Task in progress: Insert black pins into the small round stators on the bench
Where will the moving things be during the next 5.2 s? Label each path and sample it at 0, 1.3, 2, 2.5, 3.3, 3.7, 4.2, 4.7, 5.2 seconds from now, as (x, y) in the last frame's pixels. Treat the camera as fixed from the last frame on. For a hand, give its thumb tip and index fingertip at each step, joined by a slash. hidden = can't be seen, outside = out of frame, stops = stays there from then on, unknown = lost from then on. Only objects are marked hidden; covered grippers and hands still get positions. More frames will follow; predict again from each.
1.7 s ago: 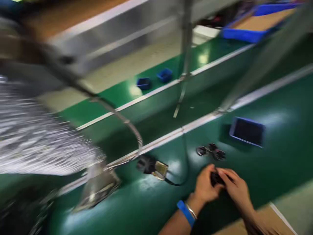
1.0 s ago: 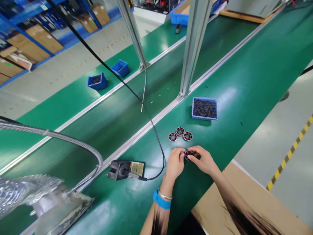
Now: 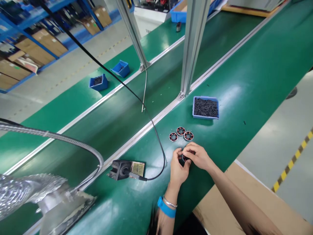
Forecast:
left hand: (188, 161)/(182, 149) (185, 149)/(186, 148) (186, 150)/(184, 147) (186, 153)/(185, 151) (191, 153)/(187, 146) (190, 152)/(191, 152) (190, 152)/(186, 146) (184, 154)/(184, 153) (183, 155)/(181, 151)
right hand: (183, 152)/(181, 154) (188, 143)/(187, 143) (187, 147)/(182, 147) (189, 148)/(181, 147) (192, 150)/(191, 153) (193, 146)/(191, 142) (191, 150)/(185, 145) (200, 111)/(199, 108) (200, 110)/(201, 110)

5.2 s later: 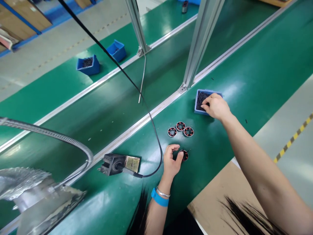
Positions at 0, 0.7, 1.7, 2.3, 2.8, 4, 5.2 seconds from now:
small round stator: (188, 132) (188, 132) (188, 132) (188, 140) (188, 143) stops
left hand: (181, 151)/(179, 147) (179, 150)/(180, 149) (180, 156)/(172, 146) (186, 143)/(183, 133) (181, 140)/(183, 141) (186, 149)/(181, 135) (189, 138)/(189, 138)
right hand: (202, 105)/(203, 105) (183, 146)/(178, 148) (185, 142)/(178, 136) (187, 144)/(187, 133) (182, 143)/(189, 143) (200, 113)/(201, 116) (190, 134)/(187, 135)

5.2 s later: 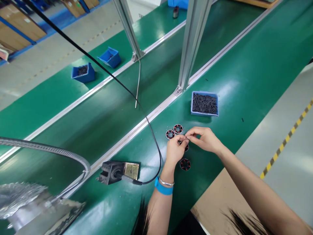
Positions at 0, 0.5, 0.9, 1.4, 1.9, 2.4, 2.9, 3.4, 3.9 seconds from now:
left hand: (187, 140)/(188, 140) (186, 144)/(184, 138) (181, 141)/(182, 140) (182, 141)/(182, 140) (183, 140)/(183, 139) (183, 143)/(181, 138) (181, 142)/(181, 140) (181, 144)/(175, 140) (172, 134)/(169, 131)
right hand: (189, 136)/(186, 138) (189, 142)/(181, 137) (199, 107)/(200, 104) (202, 107)/(200, 108) (187, 137)/(188, 138) (188, 139)/(187, 141) (181, 136)/(176, 137) (177, 142)/(173, 140) (173, 129)/(174, 129)

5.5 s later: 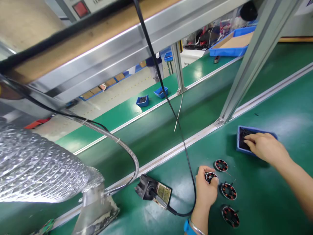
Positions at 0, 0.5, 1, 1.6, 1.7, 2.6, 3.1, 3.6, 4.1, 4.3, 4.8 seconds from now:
white printed paper sheets: (142, 73) (142, 73) (142, 73) (142, 73) (142, 73) (160, 100) (167, 110) (210, 119) (282, 134) outside outside
small black pin: hidden hidden hidden hidden hidden hidden hidden hidden outside outside (267, 214)
left hand: (214, 180)/(212, 171) (212, 172)/(213, 170) (212, 171)/(212, 169) (213, 176)/(209, 167) (213, 176)/(208, 167) unknown
right hand: (245, 139)/(243, 141) (233, 149)/(234, 147) (215, 165)/(209, 160) (226, 152)/(222, 149) (231, 147)/(228, 144) (246, 139)/(239, 138) (250, 140)/(246, 137) (289, 203)/(287, 201) outside outside (272, 218)/(265, 214)

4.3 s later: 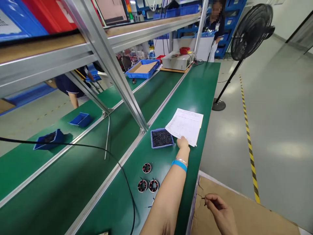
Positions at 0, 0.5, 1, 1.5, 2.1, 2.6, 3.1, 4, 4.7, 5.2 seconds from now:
small black pin: (204, 198) (178, 185) (164, 187) hidden hidden hidden hidden hidden hidden hidden
left hand: (185, 136)/(184, 133) (143, 212)/(136, 208) (146, 185)/(143, 182) (141, 180)/(143, 180) (144, 181)/(146, 178) (147, 184)/(143, 180) (148, 178)/(150, 176) (149, 189)/(146, 179) (152, 169)/(151, 167) (149, 170)/(145, 170)
right hand: (206, 197)/(206, 198) (179, 186)/(177, 185) (167, 188)/(163, 189) (148, 175)/(142, 178) (145, 177)/(136, 177) (146, 175)/(137, 177) (144, 172)/(139, 173) (159, 137)/(158, 134) (157, 145)/(158, 146) (145, 166)/(145, 167)

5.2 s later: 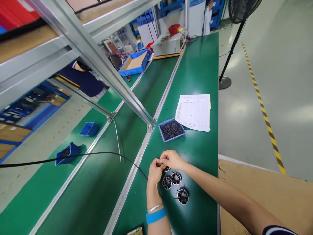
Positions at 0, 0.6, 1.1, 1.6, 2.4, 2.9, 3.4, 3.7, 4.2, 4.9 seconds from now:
left hand: (165, 164)/(161, 164) (167, 163)/(166, 160) (168, 161)/(166, 160) (164, 158)/(164, 159) (164, 158)/(163, 160) (164, 159)/(163, 159) (165, 159)/(165, 160) (165, 160)/(165, 160) (165, 160)/(165, 161) (170, 159)/(171, 159)
right hand: (160, 160)/(161, 162) (167, 157)/(168, 157) (161, 134)/(161, 134) (165, 132)/(164, 132) (165, 158)/(163, 159) (161, 158)/(158, 161) (163, 157)/(161, 160) (164, 156)/(161, 160) (164, 157)/(161, 160) (168, 153)/(168, 153)

